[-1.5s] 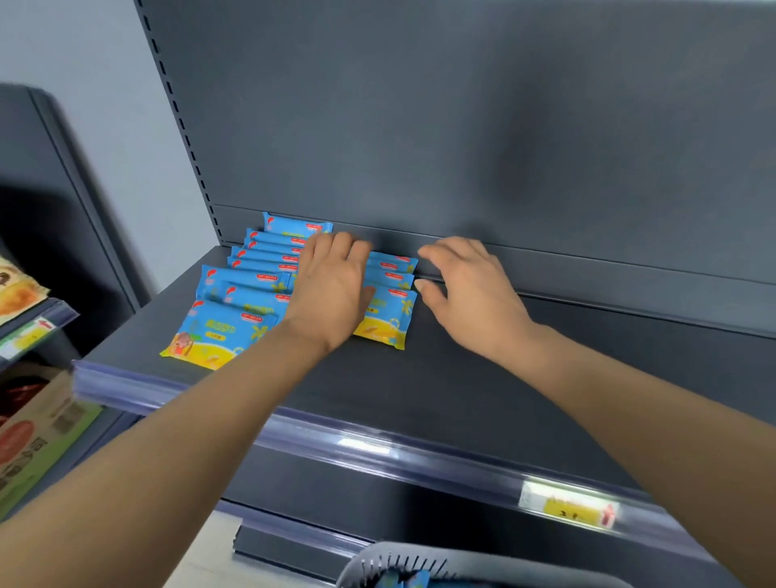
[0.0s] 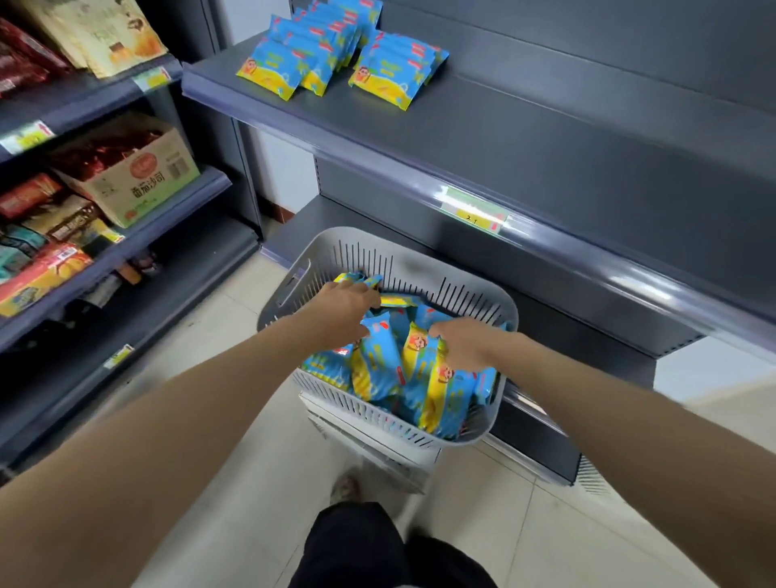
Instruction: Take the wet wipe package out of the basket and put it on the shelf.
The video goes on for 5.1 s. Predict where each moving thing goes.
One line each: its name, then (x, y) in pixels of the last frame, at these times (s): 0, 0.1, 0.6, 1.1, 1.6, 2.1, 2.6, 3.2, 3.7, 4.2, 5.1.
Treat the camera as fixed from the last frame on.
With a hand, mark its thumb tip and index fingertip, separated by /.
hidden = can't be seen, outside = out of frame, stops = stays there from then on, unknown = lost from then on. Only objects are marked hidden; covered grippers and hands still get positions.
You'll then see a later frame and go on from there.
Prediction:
blue and yellow wet wipe pack: (380, 358) (380, 358) (380, 361) (363, 293) (383, 165) (428, 102) (389, 96) (350, 77) (366, 89) stops
blue and yellow wet wipe pack: (447, 398) (447, 398) (446, 394) (459, 284) (466, 94) (471, 75) (448, 101) (382, 66) (385, 54) (380, 62) (380, 62)
left hand: (367, 325)/(378, 297) (369, 333)/(382, 302) (370, 344)/(393, 326) (363, 278)/(371, 265) (367, 146)/(378, 135) (405, 89)/(414, 74) (369, 85)/(380, 69) (330, 65)/(339, 54) (348, 78)/(354, 55) (359, 62)/(367, 30) (406, 81)/(419, 9)
right hand: (455, 351)/(437, 337) (456, 355)/(437, 337) (462, 379)/(462, 365) (471, 266)/(471, 258) (486, 66)/(484, 71) (493, 47)/(479, 47) (458, 95)/(456, 94) (402, 69)/(410, 49) (417, 49)/(407, 32) (417, 47)/(414, 30) (448, 99)/(446, 19)

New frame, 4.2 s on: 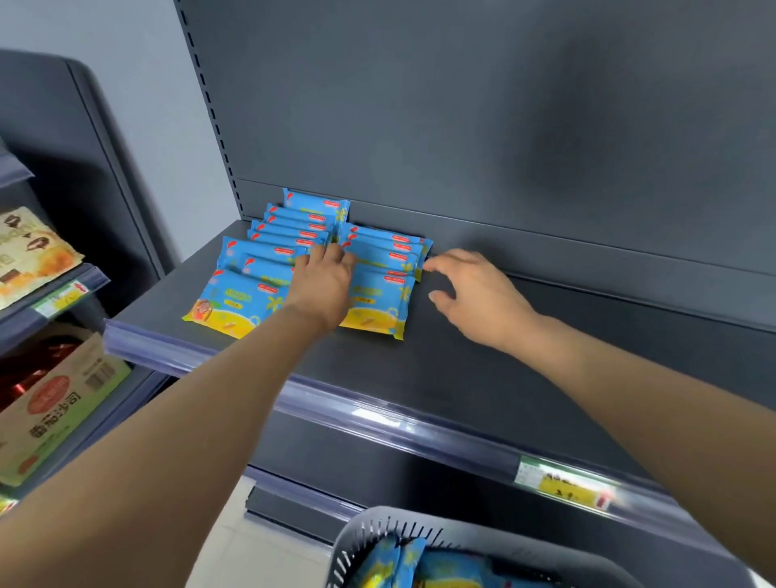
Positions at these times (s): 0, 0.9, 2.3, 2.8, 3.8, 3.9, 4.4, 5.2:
blue and yellow wet wipe pack: hidden hidden outside outside (498, 547) (448, 500) (309, 391) (322, 312)
blue and yellow wet wipe pack: hidden outside outside outside (567, 411) (506, 377) (370, 333) (373, 295)
left hand: (349, 289)/(352, 253) outside outside outside (469, 547)/(447, 493) (423, 501)/(400, 441) (295, 388)/(280, 353) (315, 311)/(307, 278)
right hand: (435, 288)/(422, 264) outside/(743, 557) outside outside (568, 342)/(538, 343) (502, 323)/(483, 313) (381, 322)/(384, 309) (375, 277)/(372, 265)

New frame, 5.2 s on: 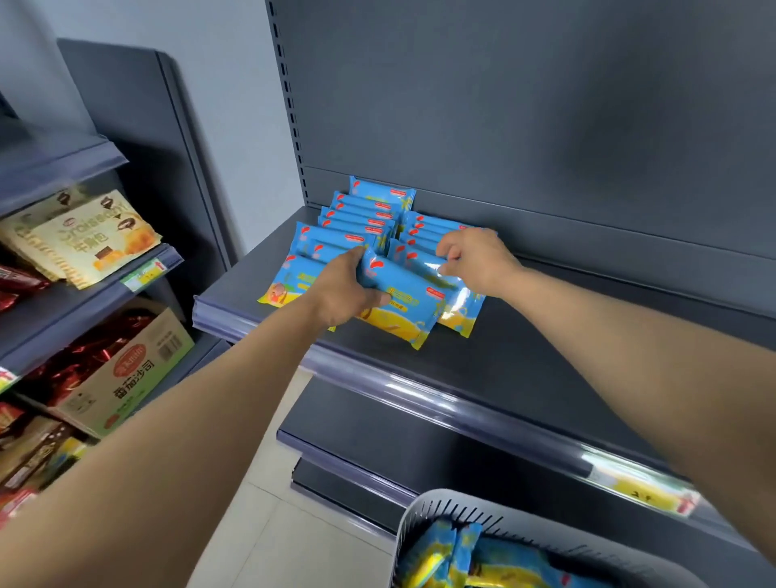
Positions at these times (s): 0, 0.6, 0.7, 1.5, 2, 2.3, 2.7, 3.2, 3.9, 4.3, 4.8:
blue and yellow wet wipe pack: (398, 299) (424, 310) (414, 312) stops
blue and yellow wet wipe pack: hidden hidden hidden hidden outside outside outside outside outside outside (658, 397)
blue and yellow wet wipe pack: outside outside outside outside outside outside outside outside outside (628, 458) (639, 293)
left hand: (391, 298)/(385, 266) (410, 324)/(380, 257) (411, 321)/(386, 256) unknown
right hand: (446, 267)/(441, 255) (483, 262)/(473, 249) (486, 266)/(481, 244) unknown

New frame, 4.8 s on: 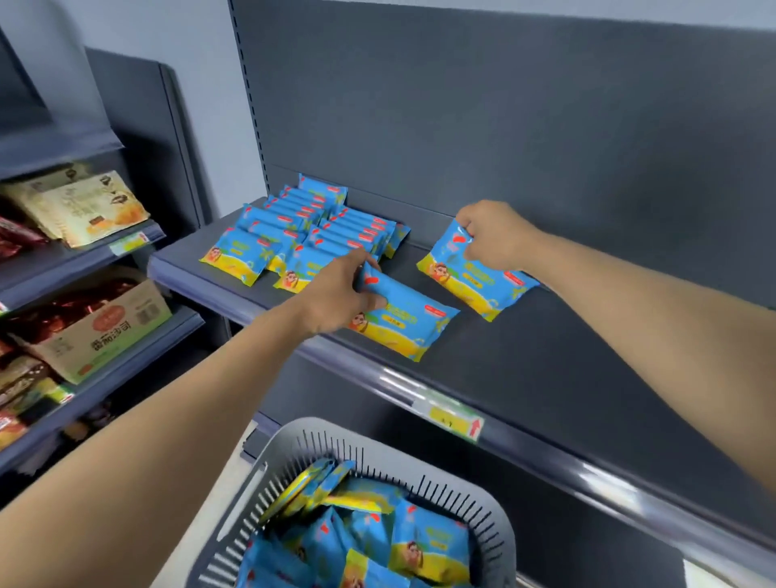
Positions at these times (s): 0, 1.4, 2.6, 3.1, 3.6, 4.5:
blue and yellow wet wipe pack: (403, 313) (439, 249) (424, 274) stops
blue and yellow wet wipe pack: (477, 272) (441, 232) stops
left hand: (383, 301)/(378, 277) (422, 236)/(420, 219) (403, 243)/(401, 201) (323, 527)/(332, 476) outside/(306, 553) (265, 570)/(279, 547)
right hand: (480, 243)/(473, 241) (473, 198)/(456, 194) (467, 225)/(466, 183) (395, 511)/(400, 458) outside/(394, 548) (368, 574)/(372, 567)

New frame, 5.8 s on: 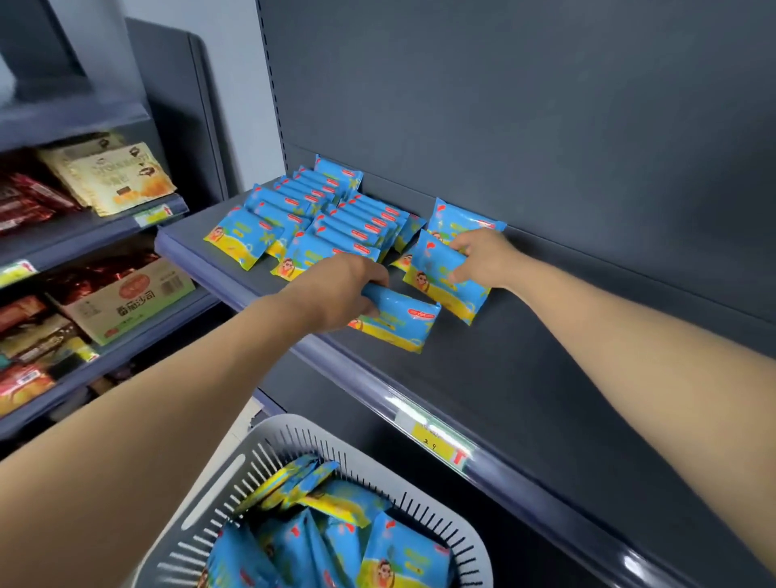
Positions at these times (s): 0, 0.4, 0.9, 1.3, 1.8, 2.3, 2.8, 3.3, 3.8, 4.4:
blue and yellow wet wipe pack: (395, 318) (407, 298) (416, 280) (426, 270) stops
blue and yellow wet wipe pack: (446, 276) (435, 257) (453, 256) (453, 256) (453, 256) hidden hidden hidden hidden hidden
left hand: (375, 308)/(382, 294) (390, 290)/(399, 277) (414, 264)/(420, 243) (420, 259)/(428, 236) (383, 218)/(393, 168) (167, 303)/(164, 164) (237, 575)/(258, 491) (309, 534)/(339, 495) (300, 521)/(325, 498) (231, 581)/(251, 561)
right hand: (448, 278)/(448, 248) (438, 259)/(443, 241) (465, 217)/(449, 213) (466, 214)/(461, 205) (456, 210)/(466, 158) (386, 311)/(444, 176) (362, 576)/(393, 480) outside/(422, 553) outside outside

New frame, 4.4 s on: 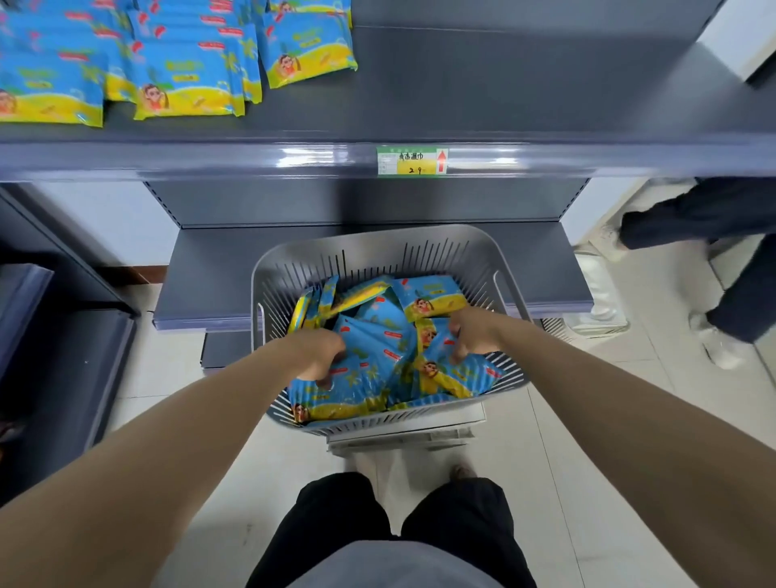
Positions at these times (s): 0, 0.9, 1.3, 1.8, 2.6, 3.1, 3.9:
blue and yellow wet wipe pack: (338, 390) (341, 235) (314, 80) (275, 64) (309, 71) (316, 84) (316, 84)
blue and yellow wet wipe pack: (455, 367) (460, 193) (410, 64) (333, 63) (355, 68) stops
left hand: (326, 386)/(328, 369) (342, 225)/(336, 218) (304, 73)/(317, 60) (278, 49)/(278, 38) (303, 39)/(315, 28) outside unknown
right hand: (448, 359)/(458, 346) (450, 168)/(462, 134) (405, 45)/(394, 20) (337, 40)/(320, 21) outside outside unknown

